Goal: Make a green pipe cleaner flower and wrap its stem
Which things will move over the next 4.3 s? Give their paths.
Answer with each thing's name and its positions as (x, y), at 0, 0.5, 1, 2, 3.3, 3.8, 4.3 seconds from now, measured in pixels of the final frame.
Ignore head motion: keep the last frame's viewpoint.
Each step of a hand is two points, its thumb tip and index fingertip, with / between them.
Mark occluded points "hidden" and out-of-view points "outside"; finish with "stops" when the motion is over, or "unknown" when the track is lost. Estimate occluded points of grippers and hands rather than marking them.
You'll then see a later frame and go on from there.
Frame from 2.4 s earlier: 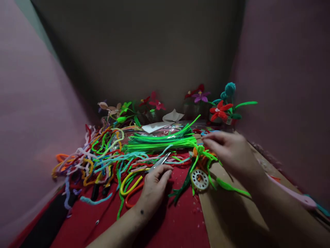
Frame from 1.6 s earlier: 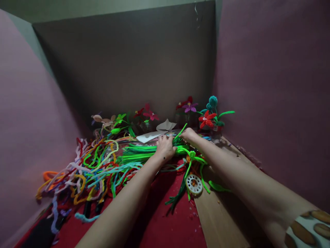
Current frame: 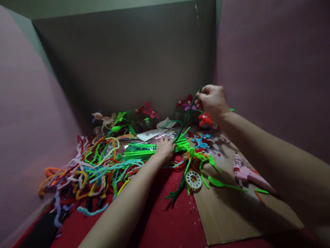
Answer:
dark green pipe cleaners: (188, 114) (196, 92) (172, 123) (156, 150) (173, 162) (175, 160) (174, 164)
left hand: (176, 145)/(175, 141) (178, 143)/(174, 130) (138, 126)/(146, 127) (162, 150)/(164, 146) (174, 164)/(172, 164) (172, 164)/(170, 170) (176, 170)/(178, 166)
right hand: (198, 94)/(198, 96) (218, 84)/(219, 86) (200, 112)/(201, 114) (190, 146)/(194, 148) (180, 164)/(178, 159) (184, 160)/(182, 160) unknown

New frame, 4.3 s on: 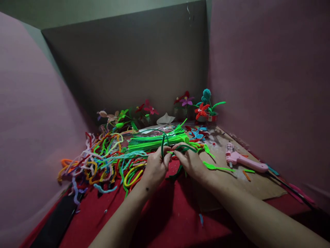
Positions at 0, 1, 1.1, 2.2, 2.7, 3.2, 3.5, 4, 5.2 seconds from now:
dark green pipe cleaners: (171, 149) (170, 154) (171, 155) (166, 149) (167, 157) (169, 157) (171, 153) (168, 149) (165, 153)
left hand: (173, 155)/(175, 151) (167, 150)/(166, 150) (168, 151)/(167, 150) (154, 145)/(152, 143) (158, 145)/(155, 146) unknown

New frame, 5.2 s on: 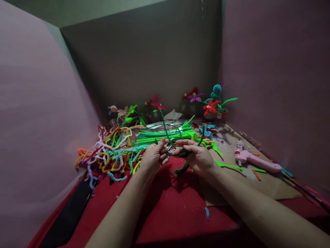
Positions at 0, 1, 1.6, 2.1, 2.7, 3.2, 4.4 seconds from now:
dark green pipe cleaners: (173, 147) (180, 160) (186, 160) (185, 136) (180, 137) (182, 142) (188, 146)
left hand: (167, 139)/(170, 142) (185, 155)/(179, 164) (179, 149)/(178, 151) (161, 138)/(169, 134) (153, 142)/(157, 141) (156, 140)/(160, 140) (174, 93)/(181, 102)
right hand: (185, 148)/(178, 143) (184, 139)/(178, 142) (192, 131)/(194, 138) (219, 110)/(213, 118) (229, 110)/(219, 122) (227, 111)/(222, 121) (199, 155)/(188, 161)

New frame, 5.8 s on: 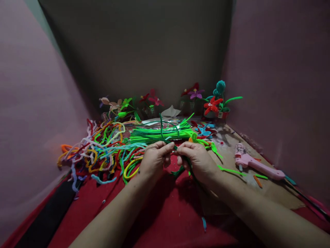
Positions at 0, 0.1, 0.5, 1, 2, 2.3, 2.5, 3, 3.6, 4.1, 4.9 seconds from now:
dark green pipe cleaners: (175, 148) (175, 147) (176, 147) (176, 148) (176, 162) (179, 156) (177, 159) (178, 151) (181, 156) (183, 156) (183, 160)
left hand: (175, 143)/(169, 151) (176, 144)/(169, 151) (176, 151)/(180, 143) (174, 151)/(174, 154) (178, 158)/(174, 161) (175, 157)/(177, 151) (177, 160)/(179, 160) (179, 156)/(176, 164) (179, 158)/(180, 159) (179, 159)/(180, 161) (177, 162)/(179, 167)
right hand: (177, 150)/(179, 156) (178, 149)/(180, 155) (179, 148)/(182, 154) (179, 154)/(183, 161) (182, 159)/(188, 170) (183, 155)/(187, 162) (182, 160)/(186, 167) (182, 166)/(182, 175) (184, 162)/(186, 173) (183, 164)/(186, 174) (182, 165)/(182, 173)

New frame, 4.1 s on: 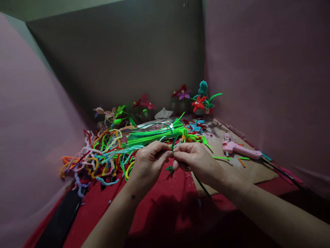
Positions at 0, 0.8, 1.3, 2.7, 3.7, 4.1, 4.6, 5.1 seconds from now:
dark green pipe cleaners: (173, 149) (174, 151) (174, 153) (171, 168) (180, 170) (183, 172) (189, 172) (188, 174)
left hand: (171, 152)/(172, 153) (169, 153)/(171, 157) (171, 153)/(171, 158) (168, 156)/(165, 158) (175, 157)/(172, 160) (177, 156)/(174, 159) (185, 159)/(180, 160) (189, 167)/(183, 170)
right hand: (174, 155)/(176, 162) (173, 155)/(173, 162) (173, 158)/(172, 165) (191, 158)/(183, 155) (175, 165)/(175, 174) (177, 165)/(176, 173) (178, 154)/(179, 159) (182, 152)/(186, 158)

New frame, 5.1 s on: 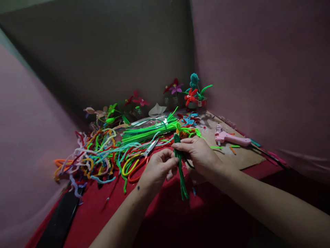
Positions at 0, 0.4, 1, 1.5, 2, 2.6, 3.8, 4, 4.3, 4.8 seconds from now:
dark green pipe cleaners: (180, 165) (182, 165) (182, 163) (181, 167) (181, 168) (171, 154) (170, 145) stops
left hand: (181, 158)/(176, 162) (187, 170)/(188, 165) (187, 179)/(186, 182) (171, 147)/(173, 145) (169, 146)/(168, 151) (165, 142)/(163, 149) (169, 153)/(169, 161) (172, 152)/(171, 156) (172, 152)/(170, 157) (171, 150)/(167, 159)
right hand: (173, 145)/(177, 150) (175, 145)/(181, 150) (175, 144)/(176, 145) (168, 157)/(167, 159) (169, 160)/(168, 165) (169, 159)/(169, 163) (165, 145)/(167, 145) stops

